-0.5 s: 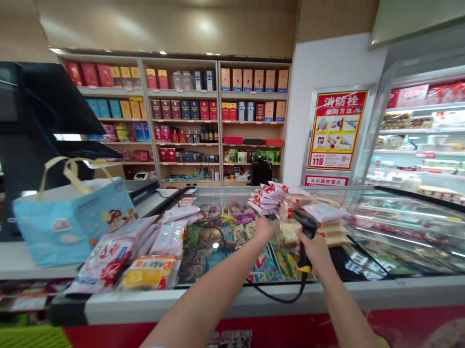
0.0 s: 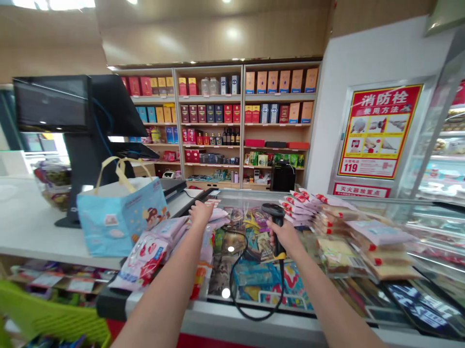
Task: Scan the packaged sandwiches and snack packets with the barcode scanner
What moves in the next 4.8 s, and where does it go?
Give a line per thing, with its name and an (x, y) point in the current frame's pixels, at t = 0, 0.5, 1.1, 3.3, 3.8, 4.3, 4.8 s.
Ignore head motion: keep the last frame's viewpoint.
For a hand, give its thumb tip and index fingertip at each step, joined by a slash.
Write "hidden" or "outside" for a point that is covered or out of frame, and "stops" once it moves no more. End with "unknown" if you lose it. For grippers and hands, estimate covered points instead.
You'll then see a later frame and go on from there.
black and yellow barcode scanner: (276, 221) (259, 225) (247, 233) (348, 241) (288, 229) (266, 219) (259, 228)
pink sandwich packet: (217, 214) (214, 211) (233, 210) (331, 242) stops
pink sandwich packet: (206, 246) (206, 246) (206, 246) (206, 246) (201, 241) (216, 222) (238, 207)
left hand: (213, 205)/(202, 204) (210, 209)/(203, 205) (228, 205)/(225, 205) (302, 231)/(294, 224) (204, 238)/(194, 234) (219, 222)/(213, 217) (241, 219)/(238, 213)
right hand: (265, 222)/(272, 224) (250, 227)/(256, 229) (239, 241)/(244, 239) (331, 238)/(338, 244) (276, 229)/(283, 237) (258, 220)/(263, 222) (251, 233)/(255, 236)

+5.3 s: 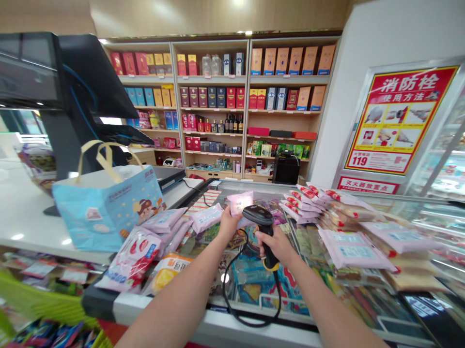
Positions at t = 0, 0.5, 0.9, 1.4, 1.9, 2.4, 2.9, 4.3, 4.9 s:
black and yellow barcode scanner: (264, 226) (262, 224) (288, 224) (387, 234) (379, 238) (304, 221) (267, 217) (256, 229) (284, 217)
pink sandwich packet: (240, 203) (241, 202) (252, 207) (339, 224) (341, 226) (362, 250) stops
pink sandwich packet: (207, 217) (207, 217) (207, 217) (207, 217) (207, 217) (207, 217) (216, 220) (223, 201) (256, 207)
left hand: (245, 213)/(240, 207) (244, 213)/(240, 207) (253, 211)/(247, 205) (333, 225)/(319, 211) (341, 229)/(310, 215) (227, 210)/(224, 203) (221, 213)/(210, 209) (223, 197)/(217, 194) (253, 201)/(251, 197)
right hand: (253, 233)/(257, 234) (253, 232)/(257, 232) (277, 226)/(281, 227) (366, 232)/(367, 233) (360, 237)/(362, 239) (291, 223)/(296, 226) (257, 219)/(263, 226) (248, 236)/(252, 237) (273, 219)/(276, 221)

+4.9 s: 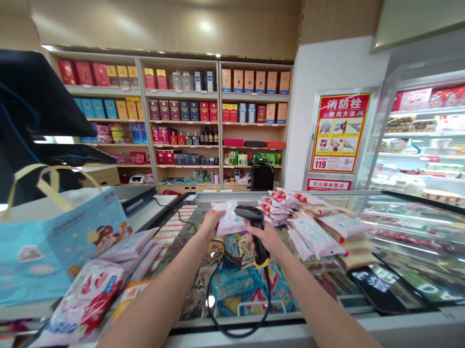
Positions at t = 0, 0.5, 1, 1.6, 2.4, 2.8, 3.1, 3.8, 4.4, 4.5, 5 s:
black and yellow barcode scanner: (254, 224) (327, 220) (307, 229) (246, 228) (246, 228) (244, 229) (245, 227) (239, 237) (240, 237) (239, 238) (281, 222)
pink sandwich packet: (230, 218) (272, 222) (313, 226) stops
sandwich in orange and clear wrapper: (129, 298) (129, 298) (129, 298) (158, 301) (209, 292) (201, 240) (213, 220) (211, 220) (211, 218) (211, 218) (250, 204)
right hand: (244, 227)/(248, 229) (314, 221)/(312, 221) (294, 229)/(297, 233) (235, 232)/(243, 235) (238, 230)/(243, 238) (236, 231)/(240, 239) (236, 232)/(239, 233) (231, 245)/(237, 246) (231, 245)/(237, 247) (231, 245)/(237, 247) (270, 223)/(276, 227)

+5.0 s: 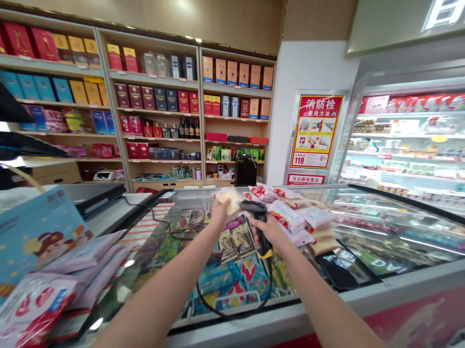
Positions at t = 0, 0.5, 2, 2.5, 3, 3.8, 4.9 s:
black and yellow barcode scanner: (259, 217) (313, 214) (233, 224) (235, 221) (229, 227) (226, 231) (273, 205)
sandwich in orange and clear wrapper: (229, 201) (278, 194) (285, 207) stops
pink strawberry sandwich packet: (31, 309) hidden (170, 239) (194, 217) (210, 235) (196, 213) (248, 193)
left hand: (232, 199)/(228, 194) (284, 200)/(265, 186) (174, 255)/(178, 231) (189, 204)/(196, 205) (213, 230)/(204, 222) (193, 212)/(187, 210) (251, 189)/(244, 187)
right hand: (247, 219)/(254, 223) (299, 214)/(304, 215) (223, 227)/(229, 228) (224, 225)/(230, 227) (221, 232)/(225, 233) (218, 240)/(223, 238) (261, 206)/(266, 209)

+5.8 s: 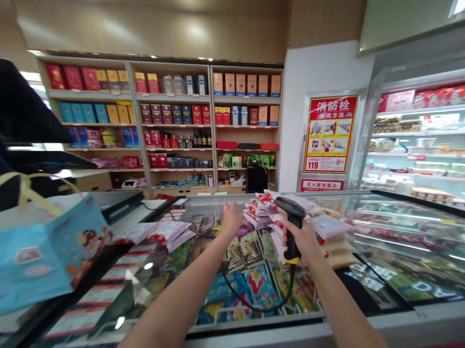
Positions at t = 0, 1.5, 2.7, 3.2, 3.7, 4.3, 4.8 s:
black and yellow barcode scanner: (293, 218) (222, 238) (214, 244) (267, 219) (316, 211) (276, 219) (232, 223)
pink sandwich packet: (169, 231) (180, 231) (180, 223) (238, 201) (293, 199) stops
left hand: (241, 212)/(238, 202) (184, 227)/(178, 223) (185, 222)/(180, 218) (241, 200)/(238, 197) (292, 192)/(279, 183) (232, 218)/(223, 209) (194, 247)/(185, 232)
right hand: (279, 219)/(285, 223) (212, 243)/(219, 241) (205, 252)/(211, 251) (256, 220)/(262, 222) (301, 209)/(306, 213) (264, 220)/(270, 223) (223, 226)/(229, 227)

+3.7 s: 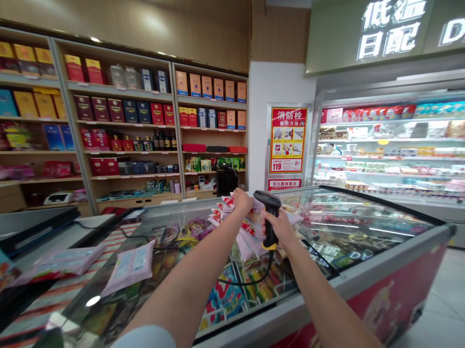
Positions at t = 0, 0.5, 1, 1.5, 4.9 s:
black and yellow barcode scanner: (270, 211) (237, 223) (194, 233) (192, 244) (194, 238)
pink sandwich packet: (130, 267) (130, 267) (134, 268) (136, 252) (254, 200)
pink sandwich packet: (60, 263) (60, 263) (60, 263) (60, 263) (37, 275)
left hand: (254, 195)/(243, 187) (196, 227)/(186, 219) (149, 269)/(139, 252) (152, 242)/(144, 241) (102, 250)/(87, 247)
right hand: (257, 211)/(263, 213) (225, 226)/(231, 227) (183, 238)/(191, 238) (180, 251)/(189, 252) (181, 244)/(191, 247)

